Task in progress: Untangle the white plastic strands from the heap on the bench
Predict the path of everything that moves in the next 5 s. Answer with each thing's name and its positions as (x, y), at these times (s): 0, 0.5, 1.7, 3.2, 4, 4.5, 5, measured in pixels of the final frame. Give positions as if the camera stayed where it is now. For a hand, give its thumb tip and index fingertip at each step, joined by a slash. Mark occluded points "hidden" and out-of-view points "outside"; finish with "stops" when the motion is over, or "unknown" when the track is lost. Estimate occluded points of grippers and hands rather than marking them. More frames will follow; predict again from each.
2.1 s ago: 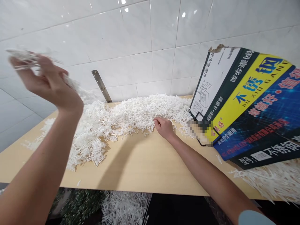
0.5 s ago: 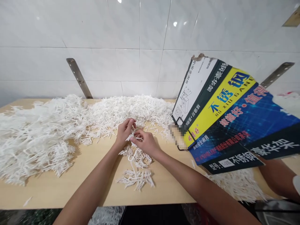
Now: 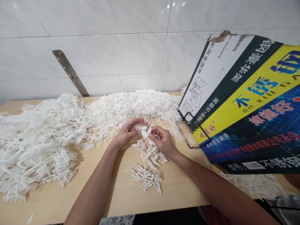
branched white plastic strand bunch: (148, 157) (147, 164) (147, 160) (147, 161) (149, 164) (148, 166) (148, 161)
left hand: (142, 132)/(143, 122) (146, 126)/(144, 123) (150, 127)/(146, 137) (152, 133)/(147, 137) (151, 130)/(144, 140) (154, 133)/(148, 140) (150, 130)/(143, 139)
right hand: (148, 134)/(151, 135) (146, 137)/(146, 129) (141, 136)/(145, 131) (155, 123)/(149, 126) (150, 128)/(150, 129) (155, 123)/(155, 129) (150, 125)/(148, 131)

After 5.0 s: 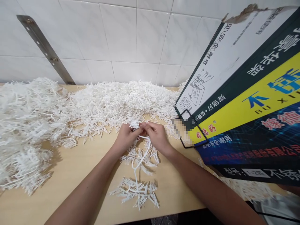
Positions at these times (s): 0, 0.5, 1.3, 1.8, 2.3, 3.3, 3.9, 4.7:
branched white plastic strand bunch: (140, 163) (145, 165) (141, 165) (139, 164) (144, 165) (143, 167) (140, 172) (140, 172)
left hand: (144, 127)/(135, 137) (141, 128)/(141, 134) (145, 124)/(141, 136) (142, 128)/(142, 134) (148, 127)/(144, 136) (148, 127)/(145, 137) (148, 130)/(144, 139) (151, 132)/(148, 137)
right hand: (144, 122)/(142, 128) (155, 116)/(150, 126) (147, 124)/(144, 125) (147, 183)/(145, 189) (145, 129)/(144, 124) (148, 124)/(145, 122) (152, 122)/(147, 116) (156, 121)/(155, 129)

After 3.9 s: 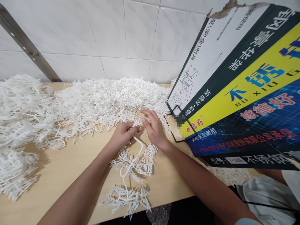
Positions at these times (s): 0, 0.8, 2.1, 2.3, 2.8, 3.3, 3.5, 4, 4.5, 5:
left hand: (139, 126)/(135, 136) (142, 129)/(139, 134) (142, 124)/(142, 133) (143, 128)/(145, 132) (139, 121)/(138, 114) (142, 126)/(142, 119) (143, 128)/(142, 119) (142, 124)/(141, 128) (142, 129)/(140, 134) (142, 128)/(136, 120)
right hand: (142, 119)/(138, 113) (146, 117)/(146, 125) (138, 120)/(140, 128) (146, 113)/(146, 124) (140, 125)/(135, 116) (140, 124)/(138, 123) (141, 126)/(140, 125) (140, 122)/(144, 122) (150, 115)/(150, 113) (142, 119)/(142, 123)

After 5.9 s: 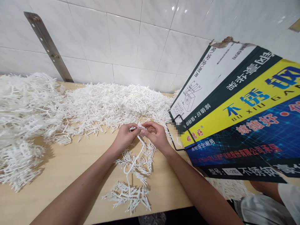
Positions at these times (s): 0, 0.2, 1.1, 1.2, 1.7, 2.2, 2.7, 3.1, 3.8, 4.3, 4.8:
branched white plastic strand bunch: (133, 166) (133, 166) (124, 177) (127, 172) (126, 174) (129, 174) (128, 172) (133, 161) (129, 174) (130, 173) (131, 172)
left hand: (140, 129)/(139, 134) (140, 130)/(142, 132) (143, 134)/(140, 139) (143, 131)/(139, 137) (142, 132)/(136, 138) (146, 134)/(144, 140) (145, 131)/(143, 137) (142, 131)/(141, 122) (139, 132)/(141, 126) (140, 131)/(139, 126) (144, 132)/(143, 133)
right hand: (141, 130)/(142, 126) (139, 132)/(141, 125) (152, 121)/(149, 123) (148, 123)/(143, 121) (154, 120)/(150, 125) (146, 125)/(145, 131) (145, 126)/(141, 125) (154, 124)/(153, 129) (143, 135)/(139, 130) (144, 130)/(142, 129) (154, 122)/(150, 118)

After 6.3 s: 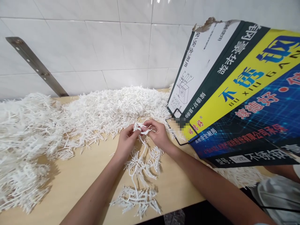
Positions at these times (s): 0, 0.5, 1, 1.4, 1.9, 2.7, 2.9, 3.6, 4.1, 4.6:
branched white plastic strand bunch: (140, 169) (140, 171) (138, 172) (138, 168) (137, 171) (137, 172) (138, 172) (135, 170) (135, 173) (131, 180)
left hand: (142, 130)/(141, 132) (142, 132)/(138, 137) (143, 137)/(140, 139) (143, 132)/(140, 134) (142, 137)/(138, 140) (145, 135)/(137, 141) (145, 130)/(138, 140) (148, 136)/(144, 144) (147, 135)/(138, 141) (148, 142)/(137, 147)
right hand: (143, 127)/(143, 126) (142, 128)/(141, 129) (158, 116)/(157, 123) (143, 126)/(142, 127) (158, 116)/(157, 121) (154, 116)/(153, 121) (147, 126)/(139, 119) (146, 123)/(147, 133) (145, 125)/(144, 133) (152, 119)/(148, 124)

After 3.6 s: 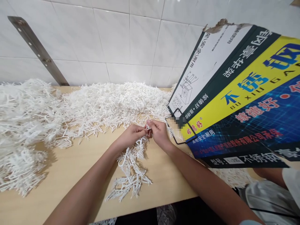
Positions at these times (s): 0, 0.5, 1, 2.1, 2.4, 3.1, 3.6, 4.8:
branched white plastic strand bunch: (132, 164) (132, 167) (128, 173) (130, 166) (130, 172) (133, 161) (126, 177) outside
left hand: (147, 132)/(143, 140) (146, 132)/(136, 137) (147, 139)/(136, 142) (144, 128)/(133, 136) (143, 133)/(131, 140) (138, 124)/(136, 125) (135, 124)/(136, 119) (131, 176)/(134, 170)
right hand: (147, 120)/(146, 129) (145, 122)/(143, 129) (152, 116)/(147, 121) (141, 124)/(143, 130) (157, 114)/(154, 120) (151, 123)/(143, 132) (132, 143)/(128, 145) outside

